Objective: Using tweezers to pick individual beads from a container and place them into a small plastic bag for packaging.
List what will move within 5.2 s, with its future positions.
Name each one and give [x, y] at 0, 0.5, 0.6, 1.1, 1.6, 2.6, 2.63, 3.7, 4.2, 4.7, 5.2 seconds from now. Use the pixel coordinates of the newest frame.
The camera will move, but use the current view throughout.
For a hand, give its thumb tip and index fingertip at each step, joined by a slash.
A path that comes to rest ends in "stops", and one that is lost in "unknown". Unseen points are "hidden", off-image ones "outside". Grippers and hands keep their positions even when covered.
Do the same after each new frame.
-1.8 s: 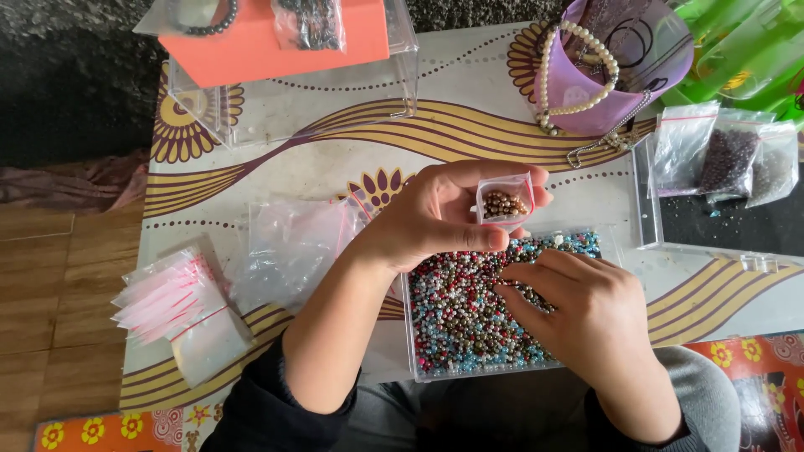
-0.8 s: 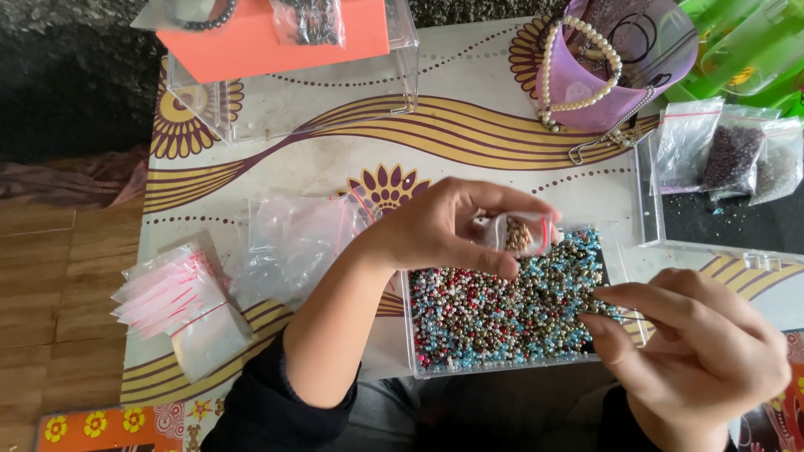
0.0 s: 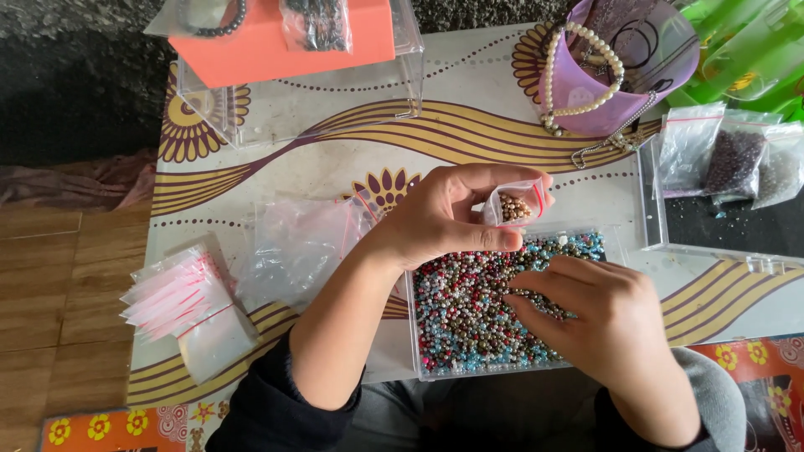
small zip bag of gold beads: [515, 205] [528, 230] [524, 213] [517, 208] [519, 210] [526, 231] [527, 233] [518, 212] [528, 251] [518, 215] [516, 217]
black tweezers: [518, 291] [585, 311] [527, 300] [502, 294] [507, 291] [594, 307] [612, 307] [497, 307] [614, 276] [504, 305] [516, 304]
left hand: [512, 253]/[541, 182] [521, 271]/[557, 210] [520, 264]/[552, 192] [518, 256]/[544, 187] [519, 257]/[547, 187] [520, 278]/[553, 211] [521, 280]/[555, 214] [520, 256]/[545, 191] [524, 300]/[562, 238] [522, 260]/[550, 193] [520, 263]/[545, 199]
right hand: [516, 298]/[521, 286] [566, 324]/[589, 296] [524, 313]/[525, 291] [502, 299]/[504, 286] [508, 296]/[510, 284] [574, 313]/[603, 297] [580, 307]/[612, 292] [498, 314]/[496, 300] [587, 279]/[614, 262] [502, 311]/[505, 295] [511, 310]/[516, 296]

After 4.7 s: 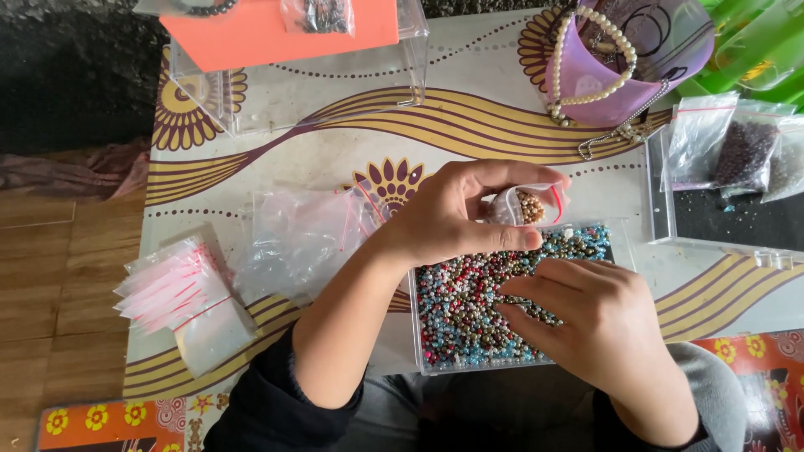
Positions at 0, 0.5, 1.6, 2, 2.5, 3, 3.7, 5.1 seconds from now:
small zip bag of gold beads: [528, 206] [525, 208] [532, 222] [532, 233] [527, 202] [534, 240] [525, 203] [524, 195]
black tweezers: [510, 299] [523, 298] [552, 298] [605, 292] [491, 288] [607, 284] [482, 287] [491, 289]
left hand: [531, 253]/[560, 184] [529, 256]/[556, 189] [529, 268]/[562, 200] [526, 275]/[563, 213] [529, 248]/[558, 181] [533, 285]/[566, 225] [528, 247]/[554, 180] [528, 238]/[552, 173]
right hand: [509, 306]/[512, 289] [518, 304]/[523, 290] [548, 314]/[549, 294] [578, 298]/[608, 275] [489, 295]/[489, 282] [594, 293]/[619, 273] [479, 294]/[481, 278] [492, 295]/[491, 282]

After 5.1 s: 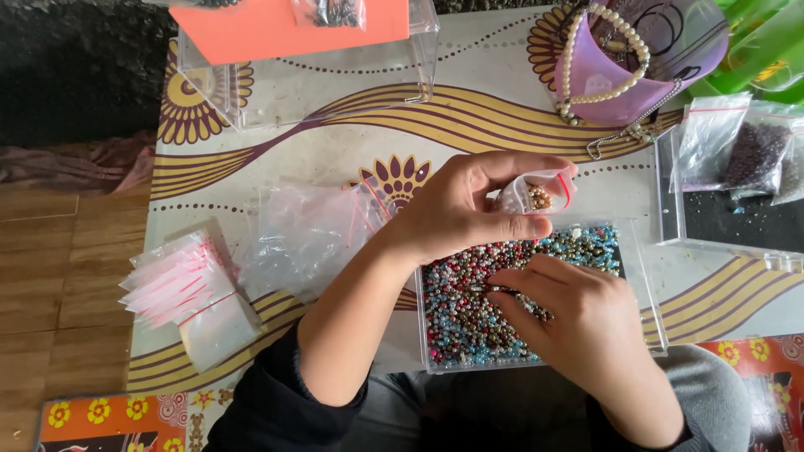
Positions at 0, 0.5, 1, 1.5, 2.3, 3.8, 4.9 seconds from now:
black tweezers: [500, 289] [487, 285] [493, 285] [489, 288] [569, 253] [542, 261] [535, 265]
left hand: [541, 237]/[566, 172] [541, 239]/[566, 172] [543, 244]/[569, 176] [540, 246]/[568, 178] [542, 244]/[568, 178] [541, 246]/[568, 179] [540, 253]/[568, 182]
right hand: [501, 294]/[500, 281] [489, 287]/[486, 275] [495, 287]/[491, 275] [492, 291]/[488, 276] [569, 264]/[564, 247] [546, 272]/[545, 256] [536, 274]/[536, 258]

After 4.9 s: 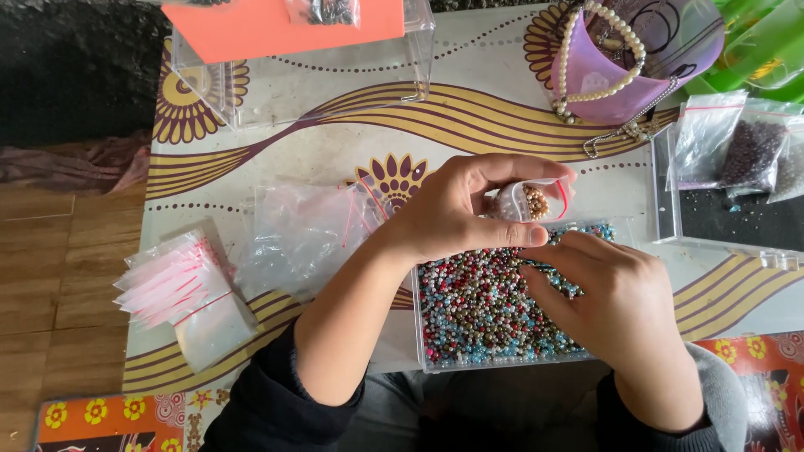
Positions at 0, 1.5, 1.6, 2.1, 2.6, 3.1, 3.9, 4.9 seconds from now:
small zip bag of gold beads: [534, 201] [540, 221] [537, 208] [533, 195] [533, 197] stops
black tweezers: [533, 262] [640, 259] [635, 258] [558, 259] [572, 263] [557, 266] [561, 265] [597, 261]
left hand: [537, 251]/[564, 179] [542, 265]/[570, 200] [543, 252]/[569, 185] [537, 243]/[562, 171] [538, 245]/[563, 175] stops
right hand: [534, 271]/[533, 256] [629, 265]/[646, 242] [631, 279]/[643, 248] [556, 268]/[555, 254] [571, 273]/[568, 262] [558, 277]/[561, 263] [562, 277]/[560, 264] [593, 271]/[594, 246]

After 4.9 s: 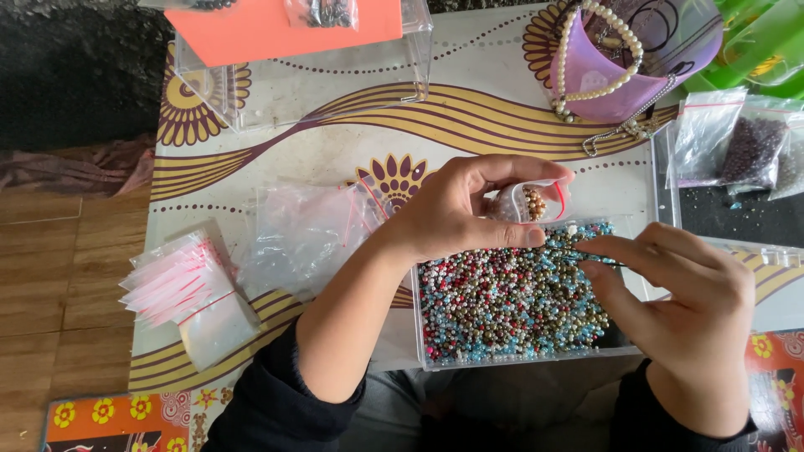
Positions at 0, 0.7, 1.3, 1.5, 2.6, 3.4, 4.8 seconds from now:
small zip bag of gold beads: [531, 202] [538, 222] [499, 170] [499, 170] [509, 180] [508, 182] [514, 185]
black tweezers: [595, 260] [634, 254] [561, 242] [526, 256] [529, 248] [524, 250] [579, 263]
left hand: [537, 249]/[564, 179] [541, 258]/[570, 202] [484, 141]/[533, 130] [483, 142]/[533, 133] [511, 171]/[545, 155] [512, 172]/[546, 155] [529, 196]/[555, 168]
right hand: [592, 270]/[592, 245] [614, 256]/[638, 231] [590, 258]/[581, 244] [548, 270]/[532, 255] [544, 250]/[538, 241] [538, 252]/[531, 243] [591, 263]/[586, 255]

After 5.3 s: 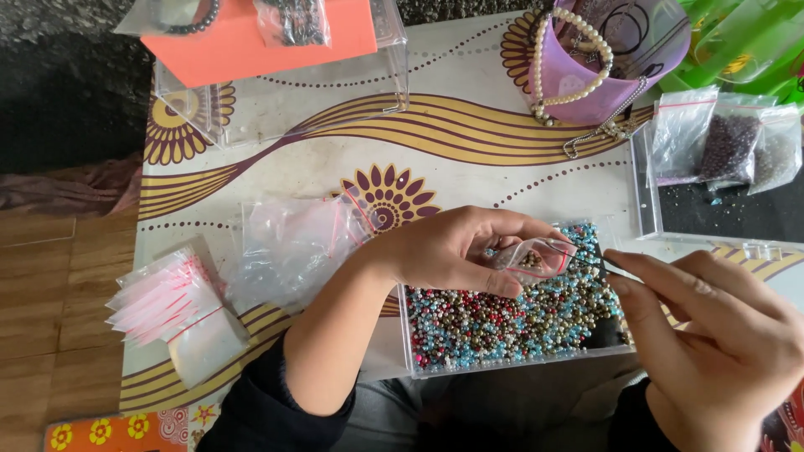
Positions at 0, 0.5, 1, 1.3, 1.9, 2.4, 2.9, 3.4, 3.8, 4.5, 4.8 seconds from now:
small zip bag of gold beads: [530, 260] [531, 247] [480, 191] [465, 176] [466, 176] [470, 191] [509, 268] [475, 223] [482, 228] [455, 219] [484, 212]
black tweezers: [605, 265] [660, 241] [490, 288] [547, 313] [519, 297] [484, 302] [578, 274] [502, 296] [487, 301] [517, 281] [520, 287]
left hand: [518, 297]/[560, 246] [514, 293]/[561, 234] [514, 239]/[539, 185] [510, 222]/[521, 169] [512, 215]/[520, 166] [518, 240]/[518, 199] [525, 329]/[552, 283] [511, 267]/[512, 245] [517, 276]/[524, 250] [505, 259]/[505, 220] [524, 258]/[528, 230]
right hand: [616, 282]/[628, 254] [678, 263]/[679, 232] [528, 301]/[496, 276] [584, 319]/[541, 307] [525, 311]/[522, 289] [491, 309]/[488, 293] [573, 290]/[595, 262] [501, 313]/[501, 291] [488, 316]/[489, 292] [523, 298]/[519, 283] [523, 300]/[520, 285]

